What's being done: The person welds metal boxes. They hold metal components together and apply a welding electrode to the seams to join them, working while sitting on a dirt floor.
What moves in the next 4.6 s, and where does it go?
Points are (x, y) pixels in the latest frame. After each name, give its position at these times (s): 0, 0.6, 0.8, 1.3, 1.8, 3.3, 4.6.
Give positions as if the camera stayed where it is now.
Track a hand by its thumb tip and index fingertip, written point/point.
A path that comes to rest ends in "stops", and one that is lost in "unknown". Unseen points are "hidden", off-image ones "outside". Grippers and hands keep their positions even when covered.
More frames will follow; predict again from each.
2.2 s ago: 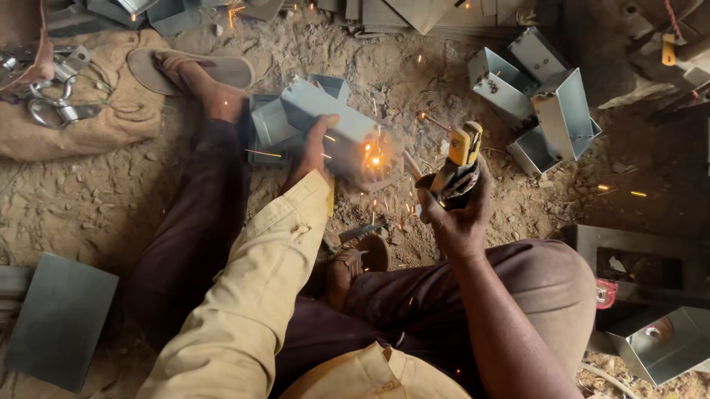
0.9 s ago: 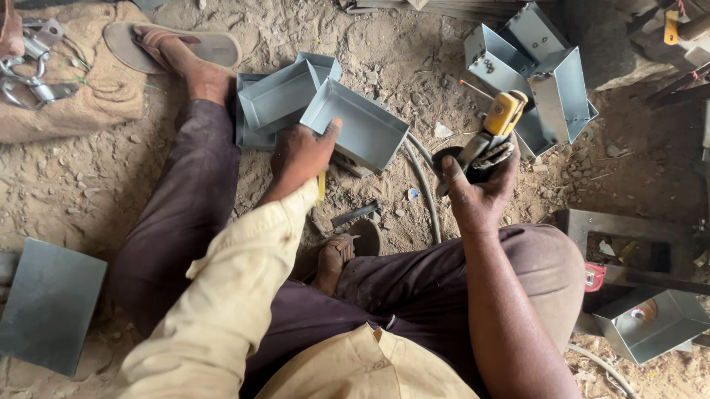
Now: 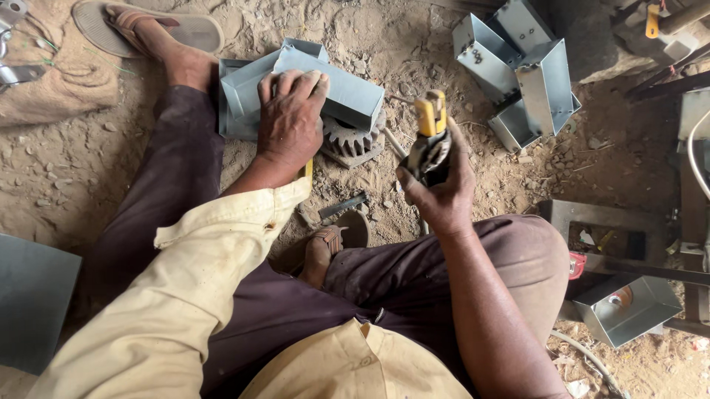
yellow welding electrode holder: (430, 133) (414, 135) (413, 136) (414, 133) (427, 129) (426, 129) (514, 128)
left hand: (314, 107)/(323, 75) (316, 108)/(320, 76) (317, 108)/(320, 77) (319, 112)/(320, 93) (322, 96)/(327, 70) (317, 104)/(326, 79) (327, 87)/(326, 86)
right hand: (398, 171)/(449, 117) (387, 172)/(434, 119) (386, 173)/(433, 120) (392, 175)/(431, 119) (395, 172)/(436, 120) (399, 166)/(437, 117) (456, 161)/(512, 133)

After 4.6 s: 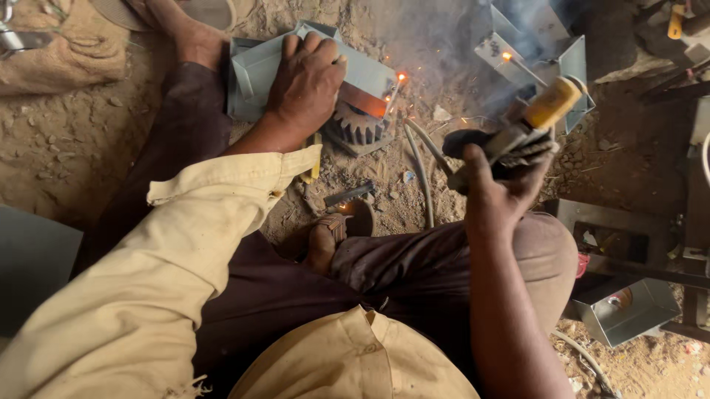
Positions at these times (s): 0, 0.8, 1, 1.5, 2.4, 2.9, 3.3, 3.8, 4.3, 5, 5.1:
yellow welding electrode holder: (530, 122) (532, 186) (532, 182) (527, 180) (474, 137) (430, 108) (427, 107) (427, 109) (443, 104) (424, 115) (423, 117)
open sheet-metal box: (347, 72) (588, 8) (554, 18) stops
open sheet-metal box: (257, 71) (257, 71) (257, 71) (269, 73) (345, 88) (343, 85) stops
left hand: (338, 71)/(337, 71) outside/(495, 19) (475, 48)/(458, 61) (273, 106)/(278, 91) (350, 63)/(356, 47) (349, 85)/(341, 64) (349, 83)/(340, 70) (345, 85)/(340, 69) (344, 84)/(341, 67) stops
right hand: (468, 153)/(527, 128) (516, 177)/(519, 180) (519, 176)/(521, 178) (517, 176)/(519, 175) (435, 168)/(470, 147) (394, 146)/(443, 101) (391, 145)/(437, 102) (395, 154)/(438, 103) (402, 142)/(451, 103) (391, 154)/(435, 109) (393, 158)/(433, 115)

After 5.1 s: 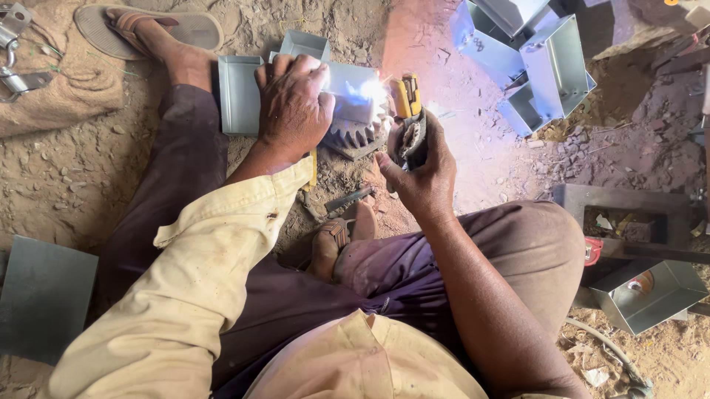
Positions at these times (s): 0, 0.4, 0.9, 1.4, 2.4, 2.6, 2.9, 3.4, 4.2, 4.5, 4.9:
yellow welding electrode holder: (408, 115) (411, 121) (422, 116) (408, 121) (456, 112) (455, 110) (450, 111) (434, 110) (404, 112) (408, 110) (417, 102)
left hand: (325, 91)/(323, 69) (317, 95)/(319, 71) (321, 87)/(326, 71) (316, 81)/(325, 51) (317, 94)/(320, 79) (320, 121)/(317, 117) (325, 133)/(340, 53) (307, 108)/(320, 66) (311, 125)/(318, 62) stops
right hand: (382, 159)/(419, 112) (385, 159)/(417, 134) (393, 158)/(428, 114) (381, 166)/(423, 116) (419, 150)/(461, 109) (419, 149)/(460, 110) (416, 151)/(453, 113) (402, 152)/(447, 105) (382, 159)/(419, 104) (388, 161)/(414, 109) (388, 144)/(424, 97)

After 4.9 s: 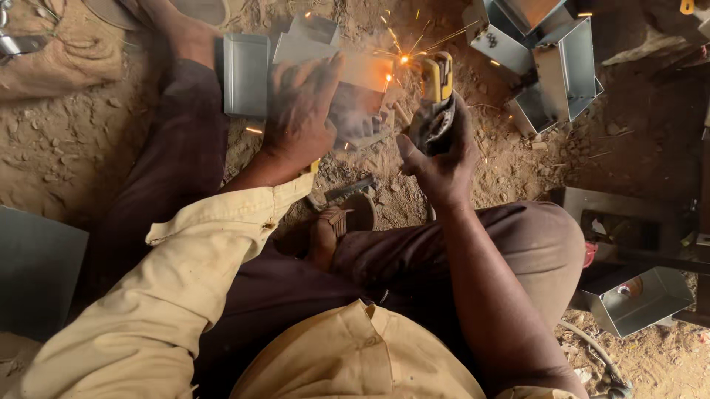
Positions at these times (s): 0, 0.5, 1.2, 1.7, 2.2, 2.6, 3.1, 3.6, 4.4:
yellow welding electrode holder: (436, 99) (422, 93) (438, 95) (415, 109) (418, 109) (462, 99) (423, 106) (422, 109) (449, 101)
left hand: (323, 112)/(332, 50) (323, 114)/(335, 48) (323, 112)/(333, 45) (318, 108)/(334, 45) (319, 93)/(338, 43) (320, 96)/(338, 38) (321, 89)/(344, 33) (327, 70)/(349, 28) (318, 75)/(346, 31)
right hand: (402, 140)/(444, 94) (389, 134)/(432, 89) (400, 136)/(451, 90) (391, 155)/(428, 105) (395, 156)/(431, 103) (418, 140)/(472, 97) (392, 151)/(436, 101) (392, 152)/(434, 101) (409, 144)/(457, 98)

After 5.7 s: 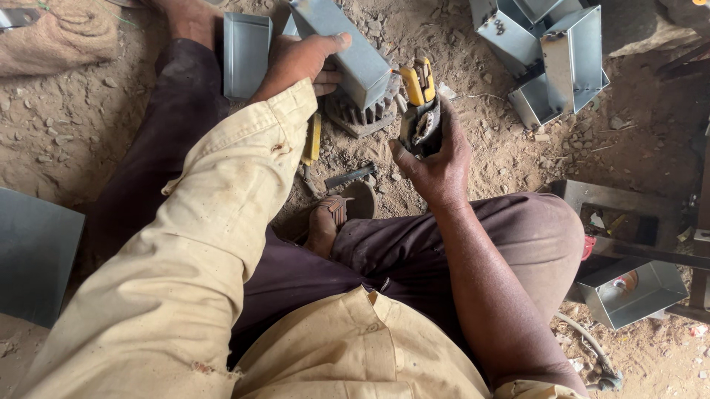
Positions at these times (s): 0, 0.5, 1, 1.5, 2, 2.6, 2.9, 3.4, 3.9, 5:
yellow welding electrode holder: (420, 102) (421, 102) (430, 104) (413, 107) (417, 108) (412, 105) (410, 106) (413, 106) (418, 106) (450, 99)
left hand: (342, 40)/(337, 41) (344, 38)/(340, 49) (345, 42)/(331, 47) (337, 45)/(328, 41) (346, 51)/(339, 55) (343, 41)/(332, 53) (343, 41)/(335, 51) (347, 39)/(341, 41) (343, 40)/(333, 53) (334, 38)/(315, 52)
right hand: (390, 144)/(435, 94) (401, 156)/(430, 93) (398, 146)/(438, 99) (387, 153)/(427, 102) (390, 151)/(429, 98) (384, 149)/(424, 96) (386, 154)/(420, 102) (391, 157)/(422, 103) (389, 149)/(429, 99) (407, 144)/(454, 98)

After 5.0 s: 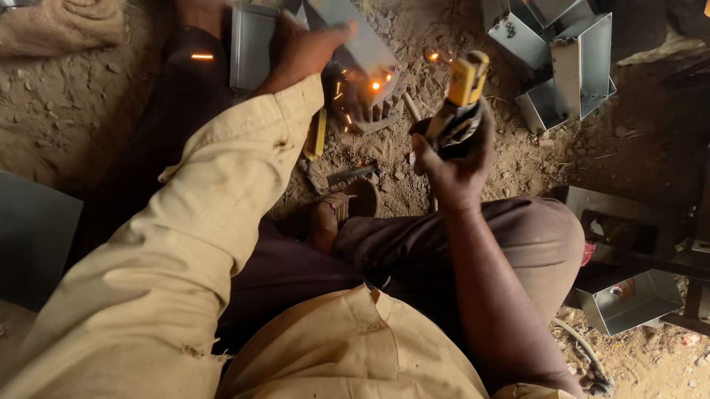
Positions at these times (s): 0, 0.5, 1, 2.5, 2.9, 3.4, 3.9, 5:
yellow welding electrode holder: (461, 98) (491, 95) (487, 94) (409, 112) stops
open sheet-metal box: (352, 40) (356, 61) (366, 60) (328, 57) stops
left hand: (344, 30)/(324, 43) (336, 38)/(338, 34) (344, 31)/outside (317, 102)/(329, 30) stops
right hand: (415, 141)/(464, 97) (443, 130)/(494, 94) (443, 131)/(491, 95) (385, 156)/(422, 101) (382, 157)/(418, 101) (382, 156)/(418, 101) (402, 155)/(421, 142) (390, 152)/(414, 116)

